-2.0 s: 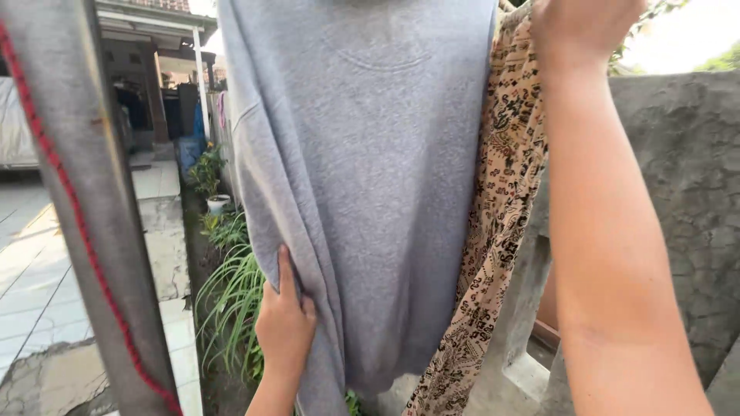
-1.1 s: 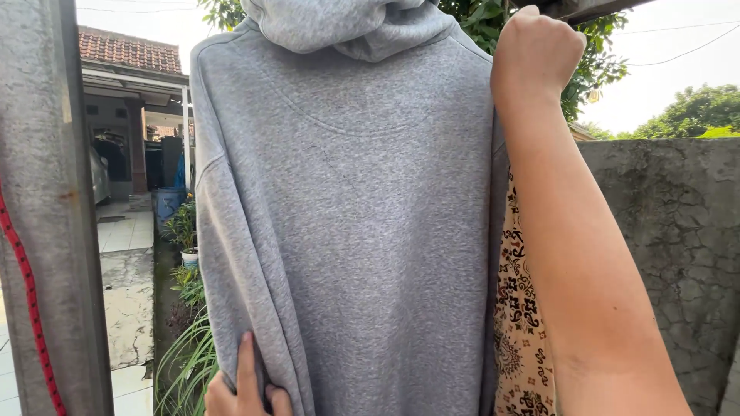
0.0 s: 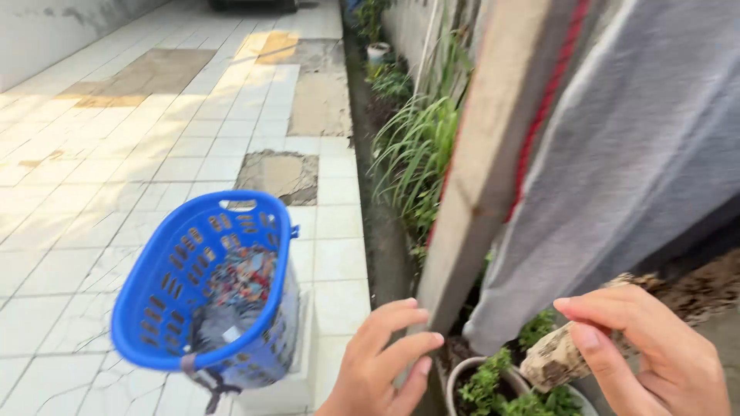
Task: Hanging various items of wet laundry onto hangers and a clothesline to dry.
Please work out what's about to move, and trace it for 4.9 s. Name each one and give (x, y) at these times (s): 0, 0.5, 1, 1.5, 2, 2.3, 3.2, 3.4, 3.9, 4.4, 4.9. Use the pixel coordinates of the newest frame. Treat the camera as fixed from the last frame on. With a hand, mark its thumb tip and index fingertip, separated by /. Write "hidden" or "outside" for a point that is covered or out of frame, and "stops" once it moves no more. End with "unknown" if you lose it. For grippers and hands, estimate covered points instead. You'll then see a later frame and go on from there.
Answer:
grey T-shirt: (222, 327) (222, 327) (222, 327) (234, 295) (228, 229) (176, 257) (212, 288) (191, 272) (169, 280) (165, 275) (162, 269)
left hand: (418, 355)/(429, 338) (189, 355)/(193, 340) (180, 333)/(184, 323) (207, 322)/(208, 302) (223, 267)/(230, 274) (213, 231)/(230, 229) (214, 254)/(223, 263) (186, 241)/(196, 250) (175, 277)/(197, 262) (177, 253)/(178, 261) (182, 258)/(192, 242)
right hand: (581, 323)/(570, 302) (312, 311)/(306, 313) (279, 329)/(290, 319) (277, 284)/(274, 286) (283, 193)/(285, 187) (233, 284)/(255, 261) (263, 295)/(274, 279) (272, 279)/(274, 268) (252, 272)/(252, 266) (261, 282)/(258, 281) (227, 266)/(233, 263)

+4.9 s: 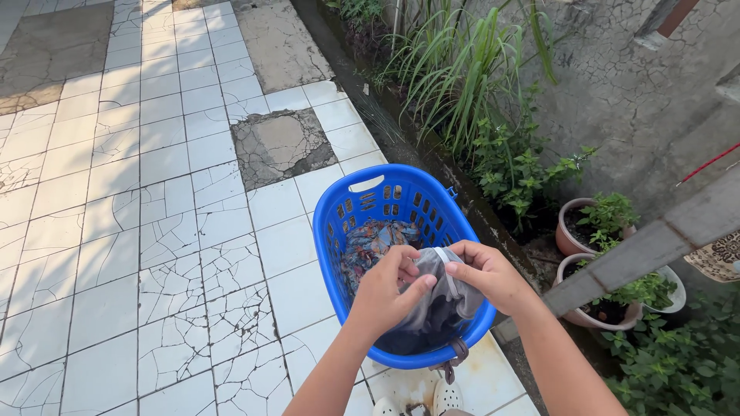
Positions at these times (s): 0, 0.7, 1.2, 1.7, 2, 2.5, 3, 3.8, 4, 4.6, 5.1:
grey T-shirt: (437, 295) (408, 301) (407, 296) (402, 277) (400, 269) (422, 296) (480, 325) (495, 340) (490, 333) (475, 315) (435, 290)
left hand: (424, 275)/(410, 253) (392, 258)/(397, 249) (377, 244)/(380, 242) (314, 230)/(318, 231) (311, 231)/(322, 224) (397, 249)/(399, 245) (447, 313)/(443, 302) (461, 321)/(473, 310) (459, 313)/(476, 305) (439, 309)/(438, 296) (412, 298)/(397, 279)
right hand: (449, 265)/(442, 260) (423, 272)/(422, 261) (436, 266)/(432, 254) (468, 213)/(456, 221) (468, 197)/(463, 197) (445, 294)/(435, 257) (501, 280)/(491, 274) (507, 317)/(489, 287) (495, 336)/(489, 303) (497, 253)/(486, 255) (448, 245)/(444, 255)

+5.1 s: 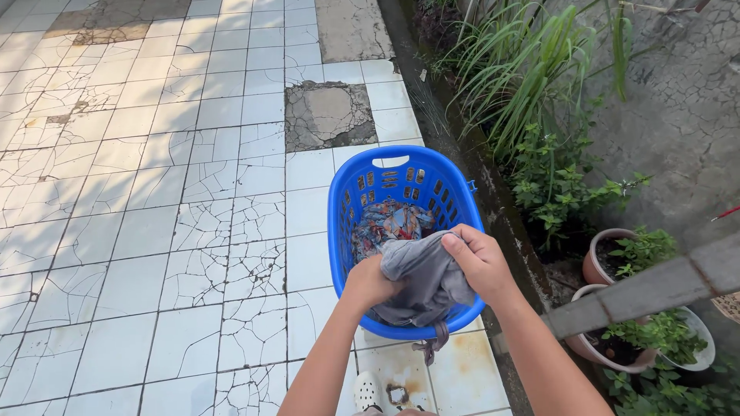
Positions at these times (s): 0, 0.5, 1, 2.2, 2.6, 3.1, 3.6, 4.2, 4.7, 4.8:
grey T-shirt: (422, 277) (432, 236) (422, 266) (419, 268) (397, 257) (418, 263) (401, 267) (439, 235) (396, 289) (401, 273)
left hand: (405, 285)/(396, 264) (387, 231)/(397, 229) (373, 259)/(375, 249) (378, 247)/(393, 250) (389, 229)/(407, 222) (402, 252)/(414, 253) (390, 239)/(412, 245) (394, 266)/(393, 250) (407, 263)/(415, 263) (419, 273)/(427, 269)
right hand: (448, 240)/(443, 249) (504, 216)/(536, 187) (468, 218)/(460, 217) (485, 205)/(478, 213) (415, 259)/(415, 248) (451, 209)/(454, 209) (403, 269)/(398, 265) (504, 178)/(495, 171) (408, 290)/(405, 282) (412, 285)/(404, 277)

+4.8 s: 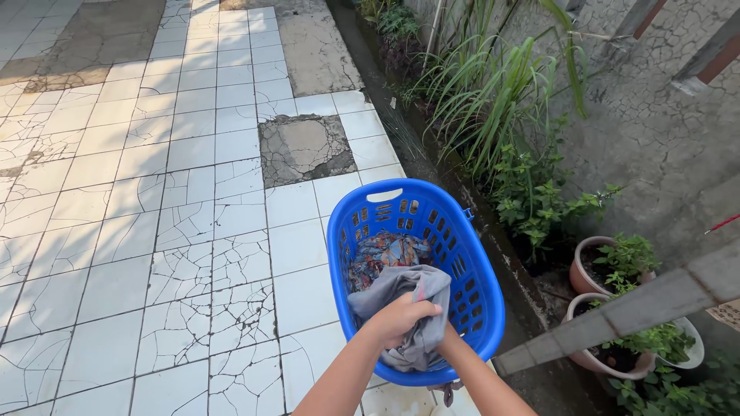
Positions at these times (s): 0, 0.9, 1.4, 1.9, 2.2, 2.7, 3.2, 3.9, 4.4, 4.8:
grey T-shirt: (410, 303) (447, 276) (467, 267) (448, 280) (431, 270) (417, 290) (452, 283) (438, 286) (468, 280) (441, 293)
left hand: (433, 306)/(439, 298) (424, 277)/(415, 281) (399, 285)/(400, 283) (428, 283)/(413, 260) (405, 257)/(412, 246) (429, 276)/(432, 260) (370, 246)/(373, 249) (392, 246)/(406, 250) (445, 281)/(430, 258) (418, 236)/(427, 232)
right hand: (420, 312)/(411, 304) (466, 231)/(453, 239) (588, 220)/(559, 216) (503, 230)/(476, 230) (492, 232)/(480, 218) (441, 286)/(433, 277) (555, 249)/(541, 246) (465, 268)/(461, 263) (468, 215)/(465, 219) (470, 242)/(467, 235)

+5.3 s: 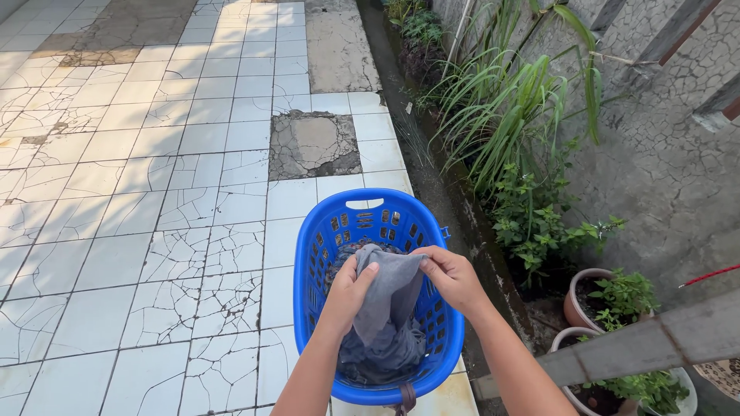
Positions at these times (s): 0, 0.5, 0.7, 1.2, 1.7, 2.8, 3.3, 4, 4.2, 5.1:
grey T-shirt: (385, 303) (409, 281) (444, 265) (365, 307) (395, 264) (343, 283) (172, 305) (306, 335) (309, 339) (229, 382)
left hand: (372, 263)/(377, 254) (368, 301)/(353, 273) (376, 300)/(373, 289) (361, 229)/(370, 228) (384, 326)/(374, 289) (235, 216)/(243, 210) outside (201, 343)/(214, 346) (205, 326)/(218, 336) (130, 363)/(137, 358)
right hand: (423, 260)/(412, 256) (454, 155)/(438, 152) (541, 106)/(515, 105) (391, 293)/(402, 252) (438, 209)/(427, 200) (424, 248)/(424, 231) (278, 228)/(269, 197) (376, 249)/(363, 251) (390, 275)/(374, 266) (273, 343)/(252, 339)

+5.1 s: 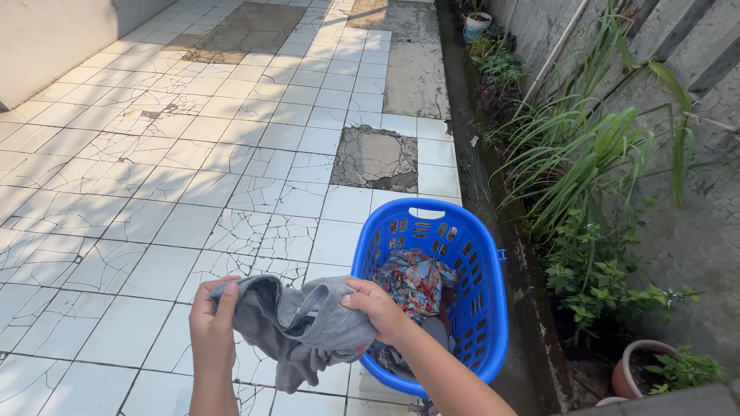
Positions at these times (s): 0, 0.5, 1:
grey T-shirt: (303, 324) (310, 329) (286, 293)
left hand: (233, 286)/(236, 285) (242, 301)/(232, 291) (147, 303)/(157, 303)
right hand: (344, 300)/(326, 294) (361, 269)/(349, 267) (341, 213)/(330, 213)

